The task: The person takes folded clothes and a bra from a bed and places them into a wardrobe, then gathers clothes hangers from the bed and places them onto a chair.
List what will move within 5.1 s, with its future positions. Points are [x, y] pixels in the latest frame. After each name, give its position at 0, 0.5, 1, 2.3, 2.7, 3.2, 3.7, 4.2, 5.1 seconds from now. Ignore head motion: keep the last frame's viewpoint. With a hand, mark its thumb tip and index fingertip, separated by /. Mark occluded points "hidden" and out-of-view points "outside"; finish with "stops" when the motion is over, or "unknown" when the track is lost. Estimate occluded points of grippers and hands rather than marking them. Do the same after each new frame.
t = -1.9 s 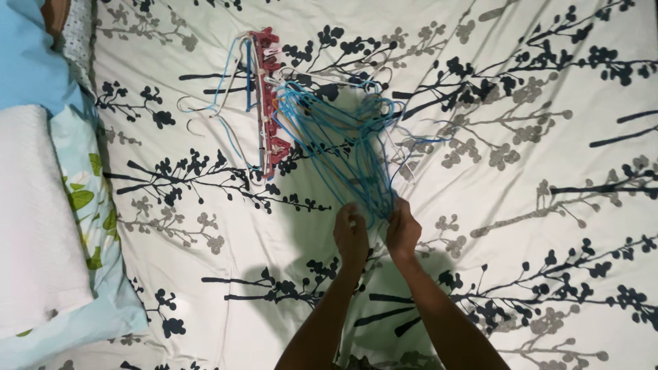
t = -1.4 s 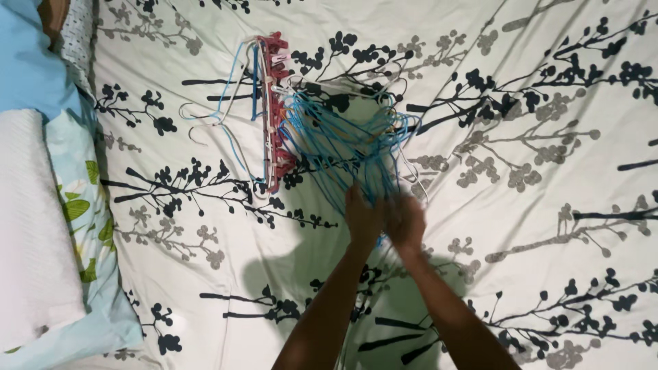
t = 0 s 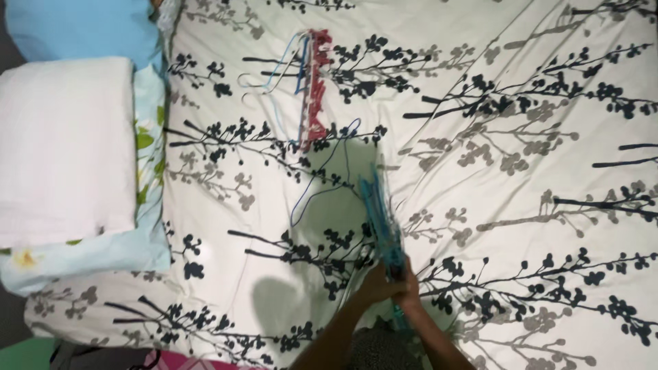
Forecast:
bunch of blue hangers: [385, 231] [401, 269] [414, 293] [432, 306] [476, 322] [464, 321] outside outside outside
left hand: [402, 277]/[390, 259] [330, 219]/[321, 195] [326, 211]/[329, 190] [408, 329]/[381, 289] [452, 351]/[433, 297] [450, 335]/[445, 312] outside outside outside
right hand: [384, 274]/[392, 252] [396, 296]/[403, 301] [409, 322]/[415, 332] [461, 322]/[464, 313] [495, 350]/[493, 309] [471, 344]/[468, 308] outside outside outside

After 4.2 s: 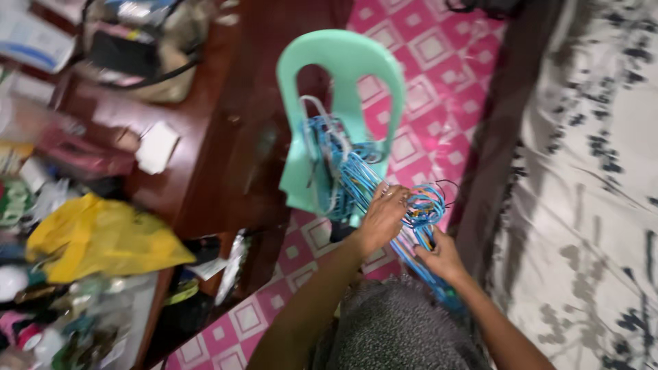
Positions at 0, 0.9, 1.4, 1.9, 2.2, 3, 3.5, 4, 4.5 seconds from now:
bunch of blue hangers: [401, 218] [331, 152] stops
left hand: [396, 222]/[409, 208] [287, 250]/[286, 238] [307, 225]/[307, 214] [361, 218]/[358, 201] [422, 205]/[419, 188] [630, 221]/[643, 206] outside outside outside
right hand: [417, 247]/[420, 232] [330, 159]/[336, 157] [330, 166]/[342, 161] [385, 185]/[390, 179] [455, 189]/[455, 181] [654, 229]/[647, 226] outside outside [648, 177]/[649, 180]

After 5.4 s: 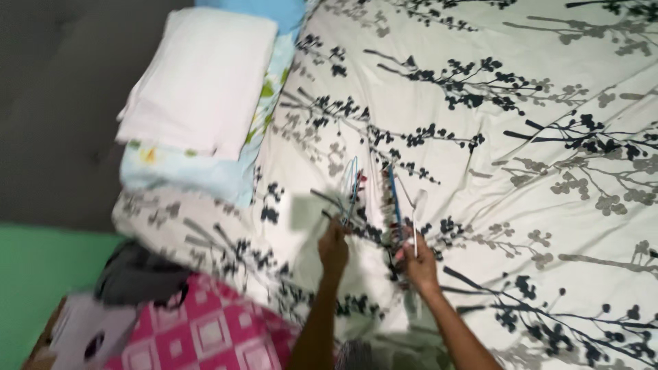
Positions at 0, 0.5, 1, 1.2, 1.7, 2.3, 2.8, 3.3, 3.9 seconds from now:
light blue hanger with red pegs: [352, 200] [320, 334] outside outside outside outside outside outside outside
white hanger with red pegs: [401, 216] [476, 340] outside outside outside outside outside outside outside
left hand: [339, 228]/[340, 217] [314, 324]/[318, 309] outside outside outside outside outside outside outside
right hand: [405, 246]/[406, 231] [514, 323]/[508, 312] outside outside outside outside outside outside outside

